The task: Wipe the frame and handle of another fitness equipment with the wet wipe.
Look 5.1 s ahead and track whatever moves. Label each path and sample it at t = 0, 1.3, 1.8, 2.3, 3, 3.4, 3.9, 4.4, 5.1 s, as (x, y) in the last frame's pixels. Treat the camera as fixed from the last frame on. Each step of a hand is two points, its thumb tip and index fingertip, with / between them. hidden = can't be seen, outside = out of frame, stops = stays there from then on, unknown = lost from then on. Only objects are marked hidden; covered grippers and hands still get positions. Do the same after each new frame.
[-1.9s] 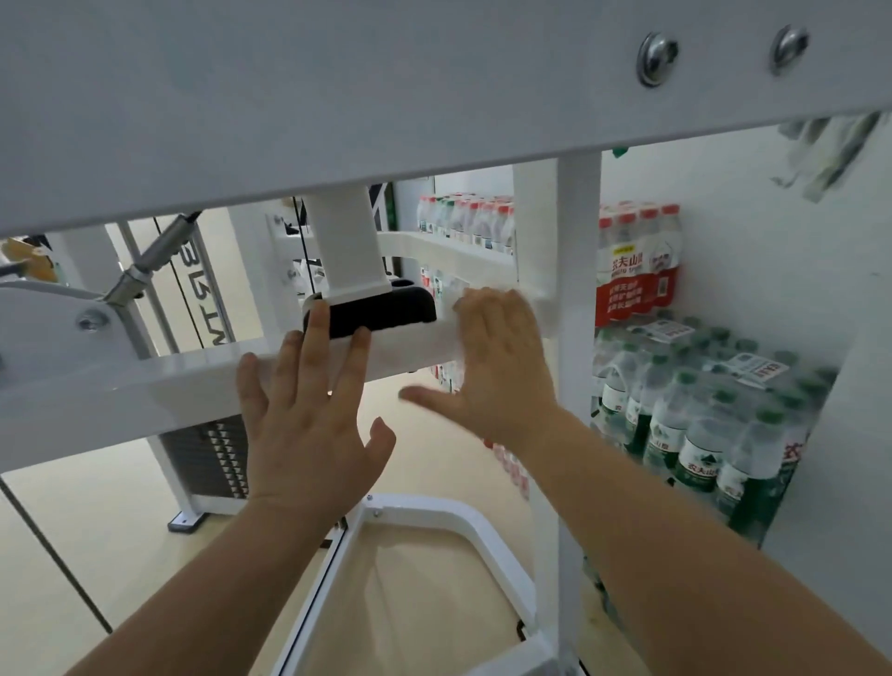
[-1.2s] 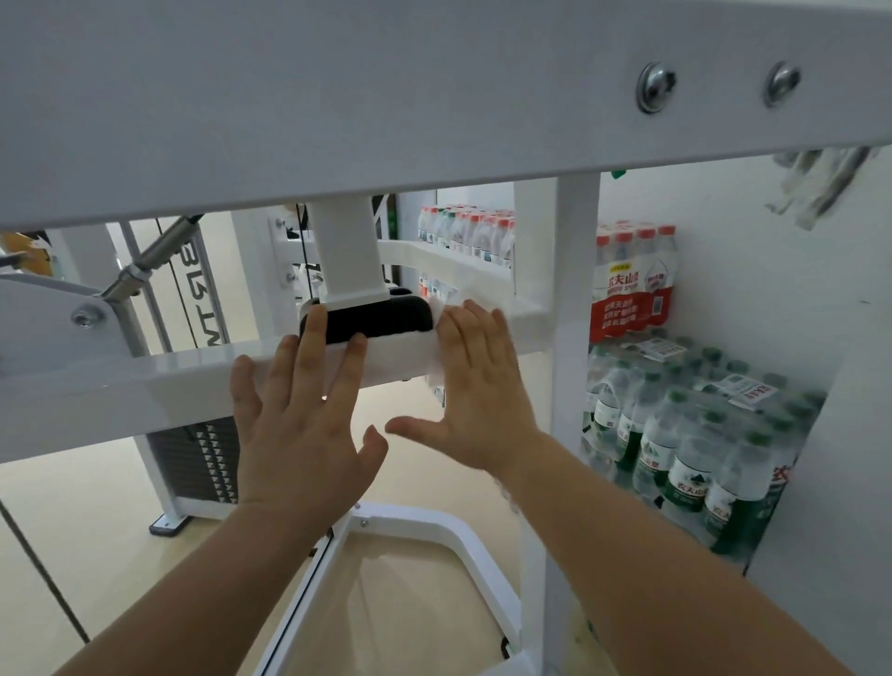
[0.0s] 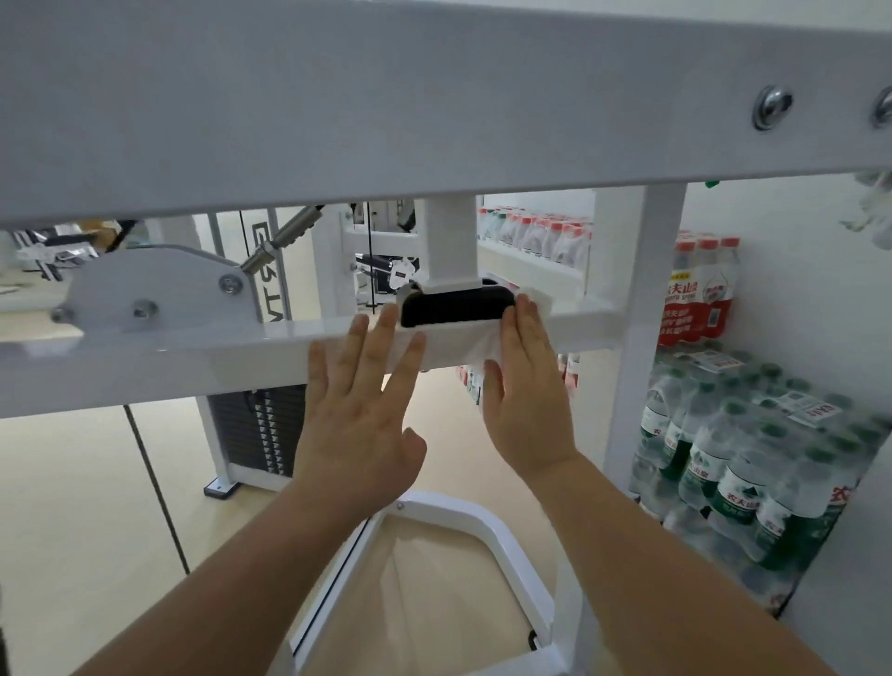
white wet wipe: (513, 318) (255, 329) hidden hidden (26, 353) (115, 363) (313, 348) (451, 328) (592, 302)
left hand: (402, 431)/(407, 331) (190, 471)/(140, 366) (105, 488)/(20, 384) outside outside outside (165, 489)/(134, 384) (331, 454)/(325, 352) (430, 435)/(425, 334)
right hand: (496, 359)/(514, 310) (225, 399)/(259, 325) (147, 391)/(167, 321) outside (32, 462)/outside (130, 455)/(63, 381) (297, 432)/(273, 359) (418, 411)/(445, 333) (562, 356)/(588, 297)

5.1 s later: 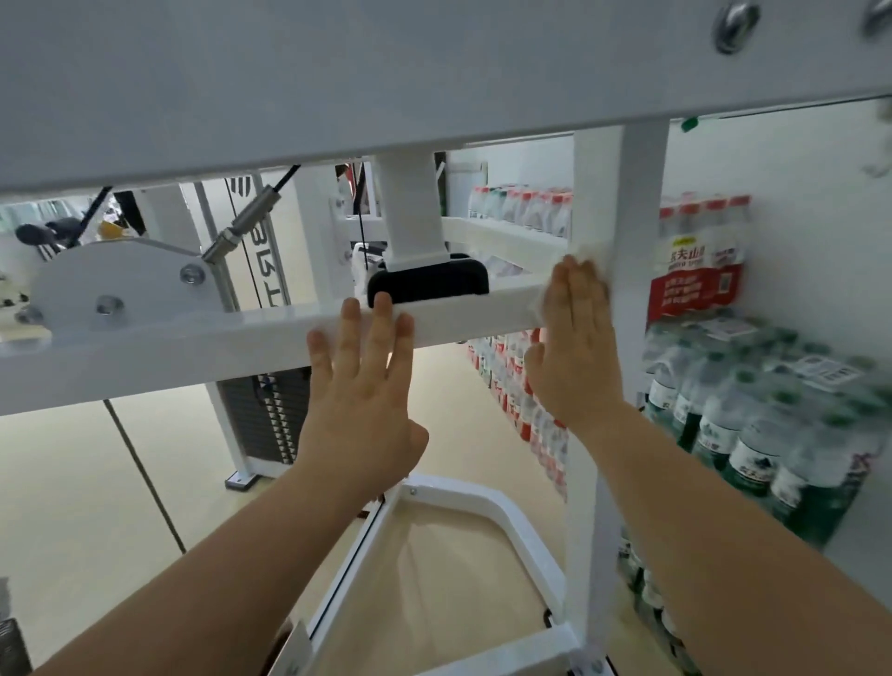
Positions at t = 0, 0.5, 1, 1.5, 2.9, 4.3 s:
white wet wipe: (571, 270) (710, 295) (628, 316) (615, 311) (581, 193) (639, 283)
left hand: (407, 419)/(394, 315) (577, 384)/(571, 278) (552, 396)/(553, 291) (542, 393)/(544, 296) (551, 365)/(556, 274) (581, 341)/(578, 290)
right hand: (542, 330)/(567, 266) (747, 297)/(725, 276) (569, 372)/(619, 317) (575, 384)/(604, 317) (577, 326)/(576, 206) (605, 316)/(650, 262)

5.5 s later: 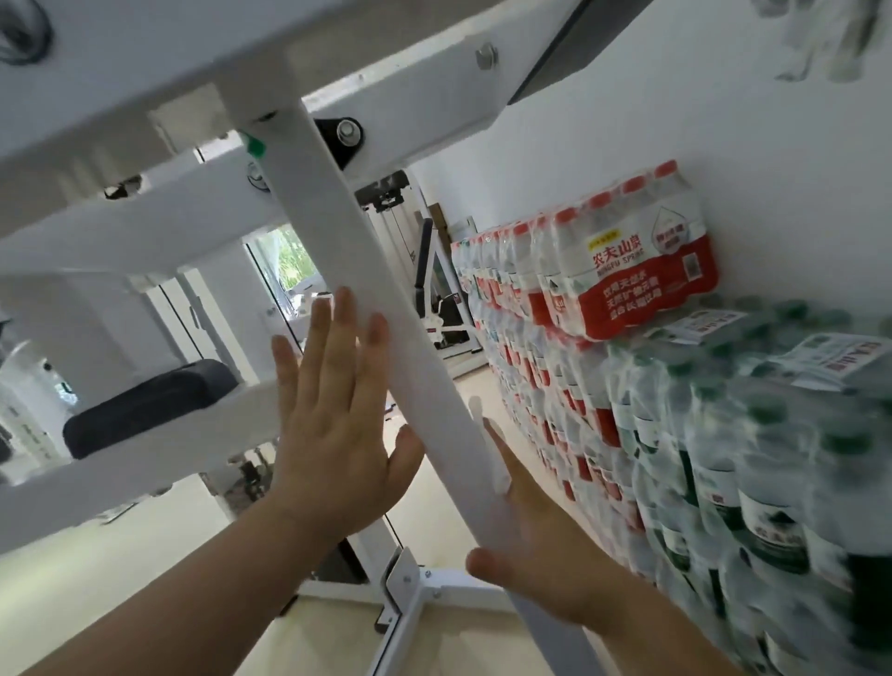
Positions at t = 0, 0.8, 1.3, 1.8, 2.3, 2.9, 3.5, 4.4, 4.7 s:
white wet wipe: (491, 449) (520, 588) (597, 675) outside outside outside (583, 667) (439, 501) (393, 439)
left hand: (419, 405)/(374, 316) (483, 631)/(497, 534) outside/(561, 627) outside outside outside outside outside/(502, 586) (535, 666)/(485, 554)
right hand: (466, 573)/(489, 407) (481, 594)/(523, 522) outside/(589, 634) outside outside outside (584, 642)/(552, 624) (464, 604)/(439, 500) (417, 546)/(399, 438)

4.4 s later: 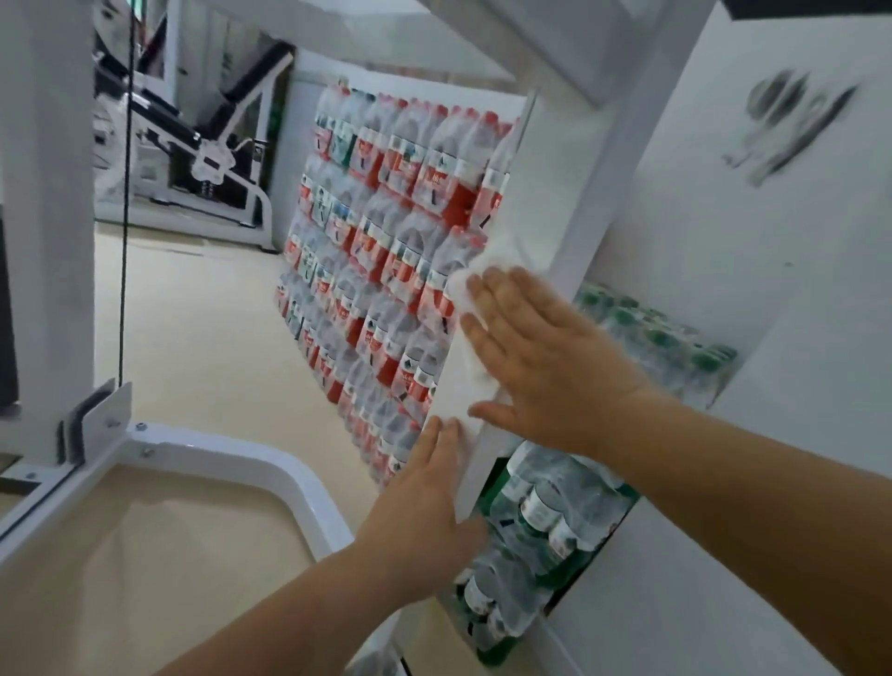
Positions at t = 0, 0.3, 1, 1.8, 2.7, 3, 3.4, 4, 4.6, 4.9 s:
white wet wipe: (485, 286) (540, 174) (411, 467) (379, 570) (298, 645) (346, 618) (294, 646) (339, 625) (316, 640) (255, 662)
left hand: (485, 507)/(454, 405) (508, 467)/(471, 365) (365, 632)/(381, 537) outside outside outside outside outside outside outside
right hand: (465, 398)/(467, 288) (481, 312)/(503, 187) (417, 550)/(402, 470) (395, 663)/(371, 596) outside/(280, 654) outside/(342, 620) outside/(287, 648) outside/(325, 628) outside/(305, 640) outside/(239, 663)

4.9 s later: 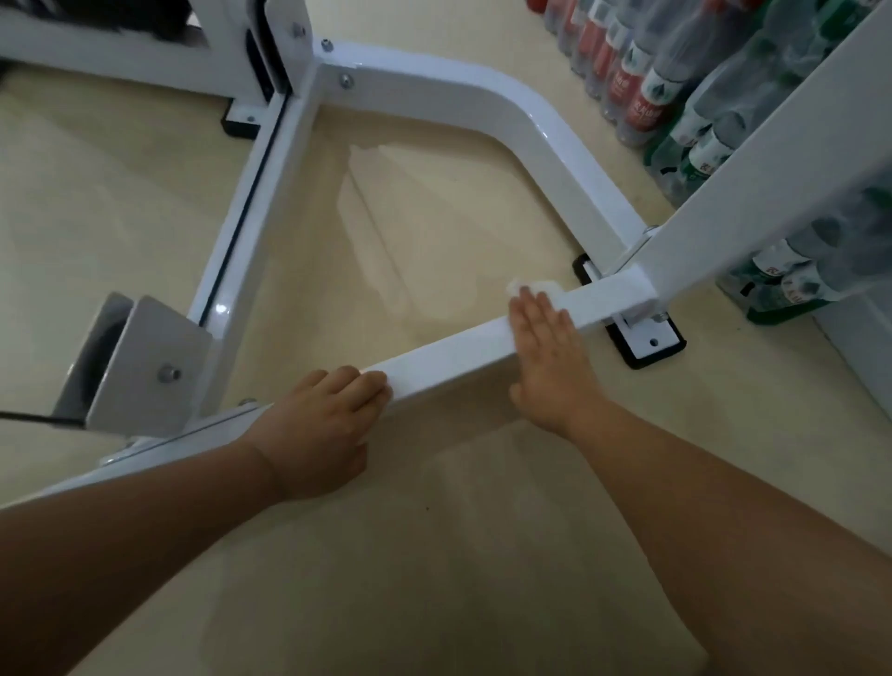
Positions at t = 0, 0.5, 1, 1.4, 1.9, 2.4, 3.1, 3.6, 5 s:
white wet wipe: (535, 295) (396, 355) (343, 379) (432, 340) (541, 301) (623, 295) (608, 328) (565, 344) (473, 320)
left hand: (350, 458)/(362, 402) (297, 503)/(304, 414) (299, 499)/(304, 412) (284, 508)/(286, 433) (391, 469)/(406, 379) (438, 446)/(454, 359) (445, 431)/(459, 357) (433, 421)/(458, 357) (297, 476)/(309, 424)
right hand: (519, 379)/(521, 294) (413, 441)/(386, 359) (365, 461)/(328, 386) (404, 420)/(415, 336) (474, 349)/(536, 304) (538, 300)/(617, 299) (521, 314)/(593, 325) (469, 359)/(552, 339) (462, 416)/(466, 323)

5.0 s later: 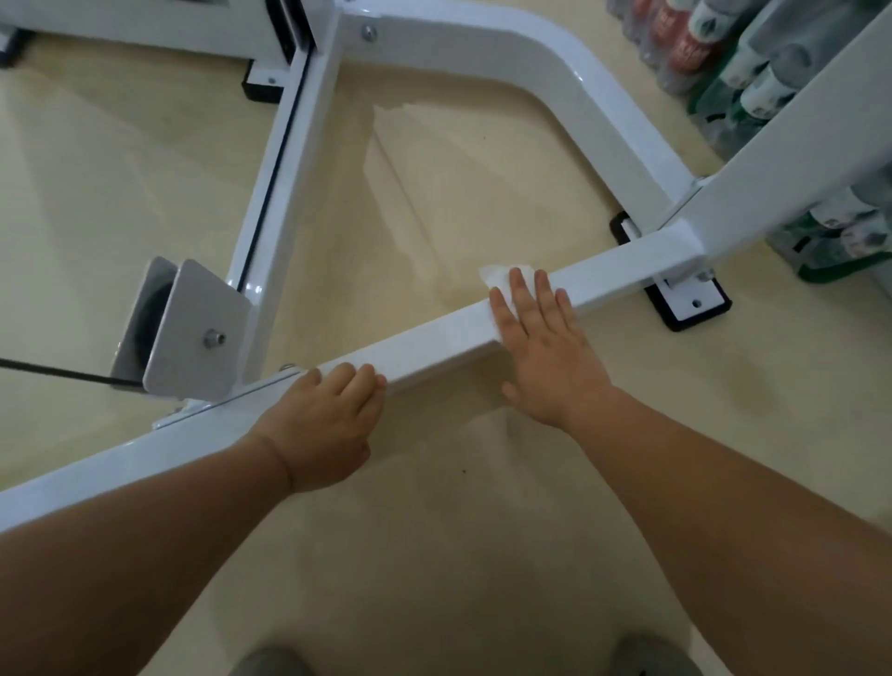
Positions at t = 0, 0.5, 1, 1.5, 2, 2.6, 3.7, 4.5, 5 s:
white wet wipe: (510, 282) (445, 308) (446, 321) (384, 406) (427, 392) (484, 363) (331, 370) (27, 496) outside
left hand: (339, 439)/(347, 390) (358, 471)/(326, 380) (251, 533)/(220, 431) (219, 530)/(220, 430) (284, 497)/(284, 402) (297, 504)/(286, 405) (113, 595)/(47, 508) outside outside
right hand: (499, 380)/(503, 285) (445, 382)/(438, 312) (411, 418)/(433, 330) (286, 395)/(374, 399) (341, 378)/(423, 369) (392, 349)/(475, 350) (270, 466)/(312, 379) (69, 613)/(13, 516) outside

